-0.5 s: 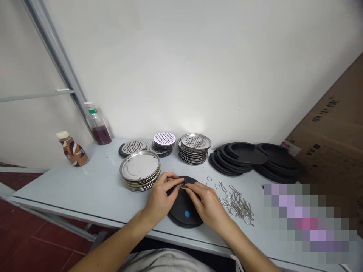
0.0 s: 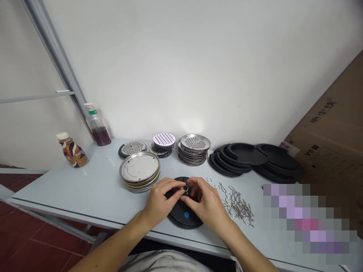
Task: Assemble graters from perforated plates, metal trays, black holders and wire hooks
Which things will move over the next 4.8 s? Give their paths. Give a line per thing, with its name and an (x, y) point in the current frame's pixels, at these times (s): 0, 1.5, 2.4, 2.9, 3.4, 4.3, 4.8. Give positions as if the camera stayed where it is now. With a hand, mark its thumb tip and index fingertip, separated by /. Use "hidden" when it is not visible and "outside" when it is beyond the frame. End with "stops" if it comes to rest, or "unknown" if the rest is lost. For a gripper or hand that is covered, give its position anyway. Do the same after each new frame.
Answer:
black holder with perforated steel grater: (186, 205) (185, 218) stops
right hand: (184, 197)/(185, 185) (193, 188)/(187, 186) (193, 188)/(182, 185) (193, 188)/(182, 186) (193, 190)/(183, 189) (194, 189)/(188, 192) (194, 189)/(189, 191)

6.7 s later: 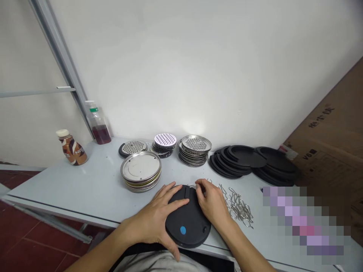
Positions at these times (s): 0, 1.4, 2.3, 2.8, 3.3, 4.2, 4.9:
black holder with perforated steel grater: (187, 216) (186, 193) (187, 206) (186, 200) (186, 200) (189, 205) (191, 210)
left hand: (177, 262)/(188, 200) (174, 190)/(171, 179) (183, 248)/(185, 192) (184, 230)/(180, 188) (183, 229)/(181, 190) (181, 235)/(183, 198) (178, 252)/(173, 209)
right hand: (200, 185)/(195, 185) (198, 185)/(197, 172) (196, 236)/(198, 194) (197, 225)/(199, 192) (197, 224)/(198, 191) (204, 212)/(201, 188) (199, 257)/(199, 195)

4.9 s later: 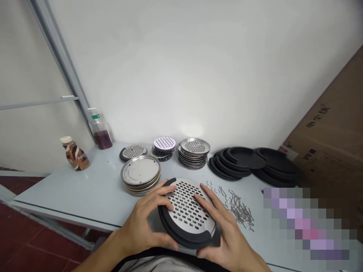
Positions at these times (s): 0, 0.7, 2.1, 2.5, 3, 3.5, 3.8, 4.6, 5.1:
black holder with perforated steel grater: (187, 212) (105, 158) (137, 148) stops
round metal tray: (141, 171) (141, 171) (142, 169) (142, 168) (140, 166) (139, 159) (136, 157) (183, 201) (184, 201)
left hand: (175, 254)/(171, 212) (106, 170)/(94, 166) (131, 183)/(125, 180) (133, 181)/(123, 181) (131, 177)/(121, 178) (125, 166)/(125, 171) (120, 159)/(119, 166) (193, 236)/(189, 225) (181, 232)/(183, 200)
right hand: (196, 260)/(197, 197) (180, 212)/(182, 182) (188, 226)/(188, 198) unknown

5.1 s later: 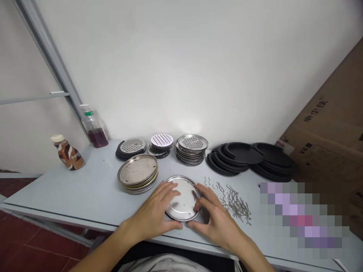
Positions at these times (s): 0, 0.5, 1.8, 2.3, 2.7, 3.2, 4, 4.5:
white perforated plate: (162, 140) (162, 140) (162, 137) (174, 168) (181, 195) (181, 198) stops
left hand: (179, 229)/(181, 196) (174, 225)/(173, 180) (167, 145)/(157, 131) (173, 182)/(174, 154) (175, 216)/(183, 186) (175, 220)/(184, 192) (180, 214)/(187, 191) (179, 217)/(187, 197)
right hand: (190, 224)/(195, 212) (190, 225)/(199, 218) (190, 226)/(192, 186) (187, 227)/(196, 180) (188, 225)/(194, 182) (188, 226)/(192, 184) (187, 224)/(190, 192) (187, 224)/(189, 196)

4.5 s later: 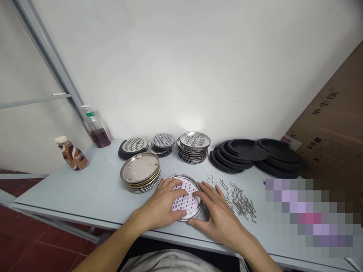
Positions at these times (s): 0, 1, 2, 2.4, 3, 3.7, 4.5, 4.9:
left hand: (182, 215)/(190, 195) (177, 221)/(171, 193) (178, 218)/(171, 191) (179, 219)/(175, 192) (176, 216)/(172, 191) (176, 217)/(173, 191) (176, 215)/(174, 190) (177, 218)/(173, 189)
right hand: (190, 222)/(192, 194) (189, 205)/(186, 188) (187, 212)/(182, 199) (186, 212)/(183, 200) (190, 203)/(195, 186) (191, 199)/(193, 188) (223, 185)/(218, 184) (222, 183)/(219, 181)

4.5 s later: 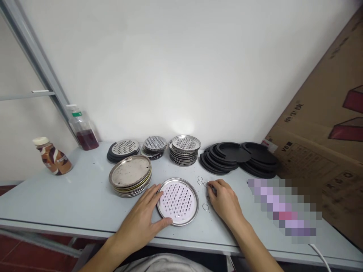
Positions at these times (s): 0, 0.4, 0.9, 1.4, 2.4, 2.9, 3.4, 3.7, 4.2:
round metal tray: (178, 202) (177, 201) (178, 202) (175, 200) (170, 197) (174, 197) stops
white perforated plate: (178, 202) (178, 202) (178, 202) (178, 202) (169, 199) (173, 198) (171, 198) (173, 197) (173, 196)
round black holder: (233, 153) (233, 153) (234, 152) (235, 151) (197, 210) (207, 216) (200, 211) (208, 206) (214, 212)
right hand: (212, 186)/(207, 186) (211, 185)/(208, 182) (220, 151)/(223, 150) (224, 152)/(222, 149) (209, 198)/(209, 198) (217, 221)/(210, 194) (205, 242)/(208, 203) (217, 233)/(225, 217) (226, 238)/(230, 214)

